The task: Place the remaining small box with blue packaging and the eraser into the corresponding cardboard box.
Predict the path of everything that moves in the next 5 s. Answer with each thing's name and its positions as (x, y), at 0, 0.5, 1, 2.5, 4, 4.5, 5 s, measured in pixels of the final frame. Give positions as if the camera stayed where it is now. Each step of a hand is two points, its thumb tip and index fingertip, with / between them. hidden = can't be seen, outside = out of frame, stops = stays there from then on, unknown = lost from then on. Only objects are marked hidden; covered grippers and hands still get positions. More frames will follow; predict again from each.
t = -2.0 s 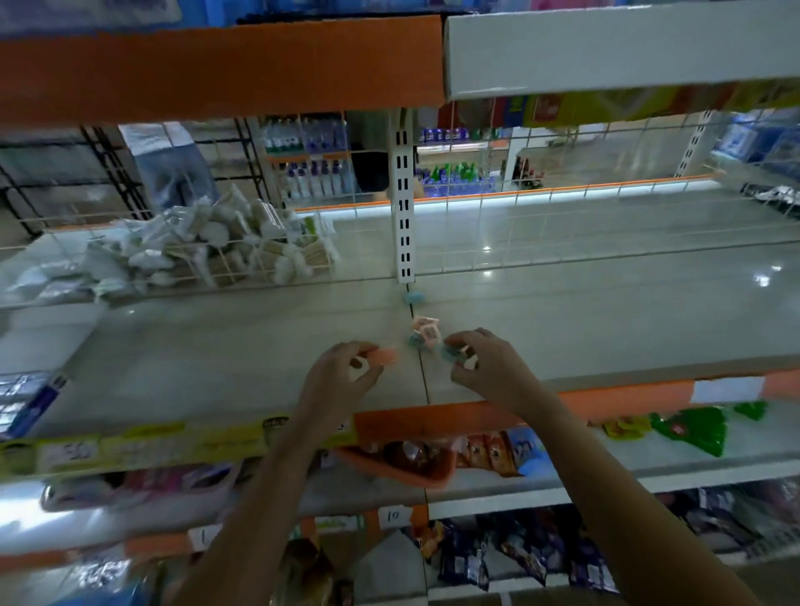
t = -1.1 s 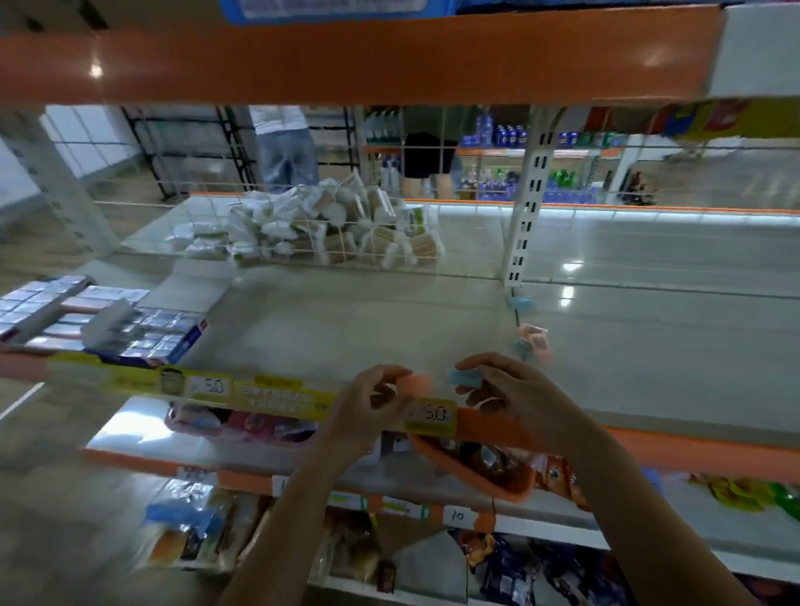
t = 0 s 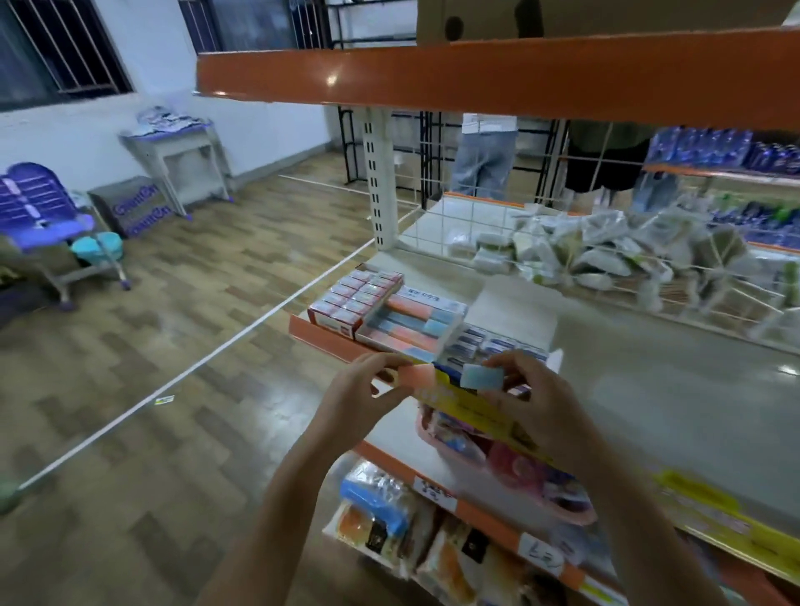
pink eraser: (416, 375) (388, 314) (391, 310) hidden hidden hidden hidden
blue eraser: (481, 377) (430, 312) (418, 317) (431, 307) hidden hidden hidden
left hand: (410, 390)/(415, 362) (382, 317)/(387, 299) (388, 309)/(399, 295) (421, 291)/(430, 287) outside outside outside
right hand: (477, 389)/(482, 364) (426, 314)/(425, 296) (406, 310)/(413, 300) (430, 300)/(435, 288) outside outside outside

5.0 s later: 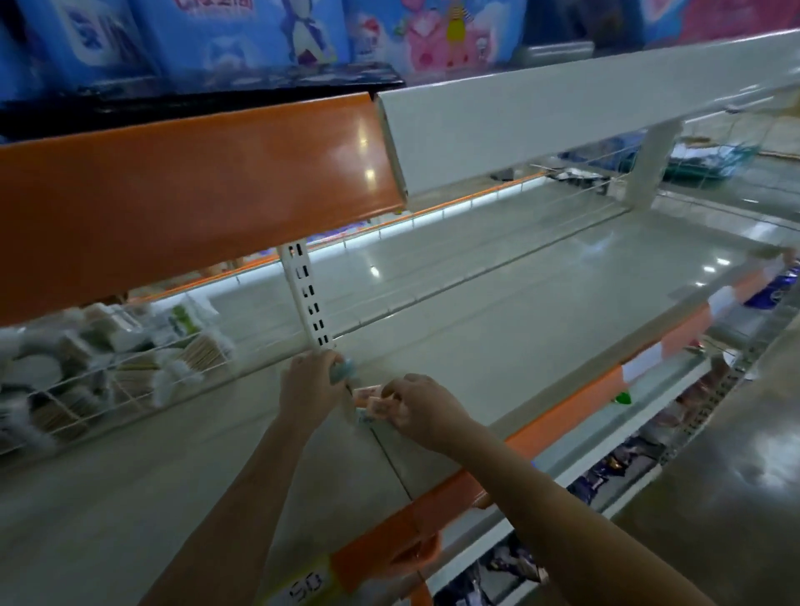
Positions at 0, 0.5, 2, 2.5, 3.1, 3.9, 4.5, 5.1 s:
blue eraser: (341, 370) (358, 420) (351, 493) outside hidden outside outside outside
pink eraser: (380, 405) (399, 415) (393, 464) outside outside outside outside outside
left hand: (348, 378)/(343, 363) (356, 434)/(350, 404) (336, 498)/(332, 495) outside unknown
right hand: (385, 405)/(386, 391) (408, 424)/(397, 400) (405, 461)/(391, 462) outside outside outside outside outside

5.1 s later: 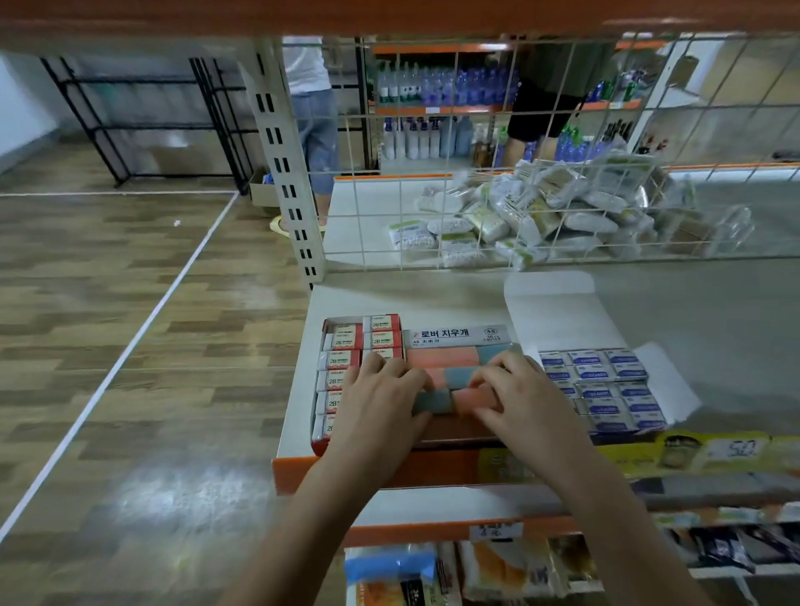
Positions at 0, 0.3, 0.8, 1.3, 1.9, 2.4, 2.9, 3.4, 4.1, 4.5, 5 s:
left hand: (440, 392)/(438, 366) (440, 391)/(434, 369) (490, 344)/(487, 328) outside outside outside outside outside outside outside outside
right hand: (464, 394)/(460, 369) (458, 392)/(453, 380) (508, 355)/(503, 331) outside outside outside outside outside outside outside outside

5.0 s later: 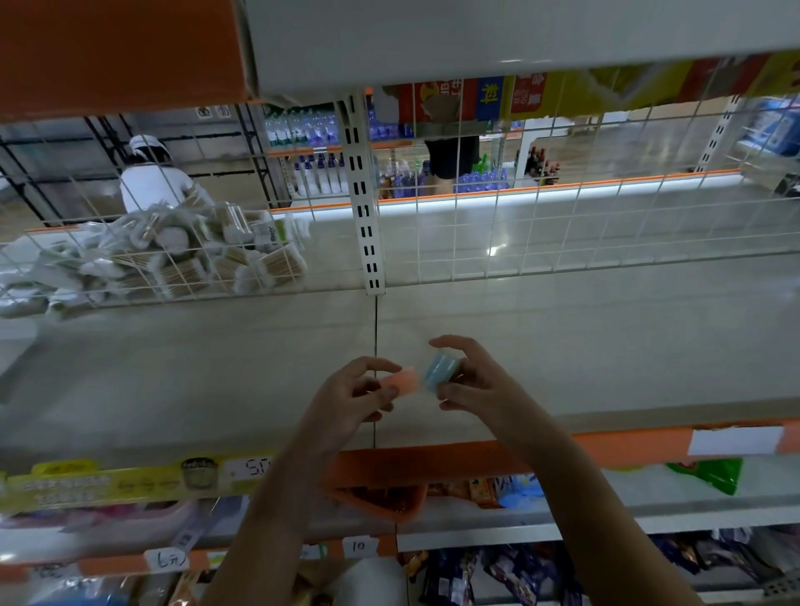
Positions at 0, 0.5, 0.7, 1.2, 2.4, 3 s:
pink eraser: (400, 382) (290, 399) (175, 429) outside outside outside
blue eraser: (440, 370) (335, 389) (235, 408) outside outside outside
left hand: (398, 387)/(401, 371) (286, 415)/(285, 385) (171, 452)/(162, 418) outside outside outside
right hand: (435, 389)/(430, 345) (325, 413)/(326, 375) (219, 438)/(218, 400) outside outside outside

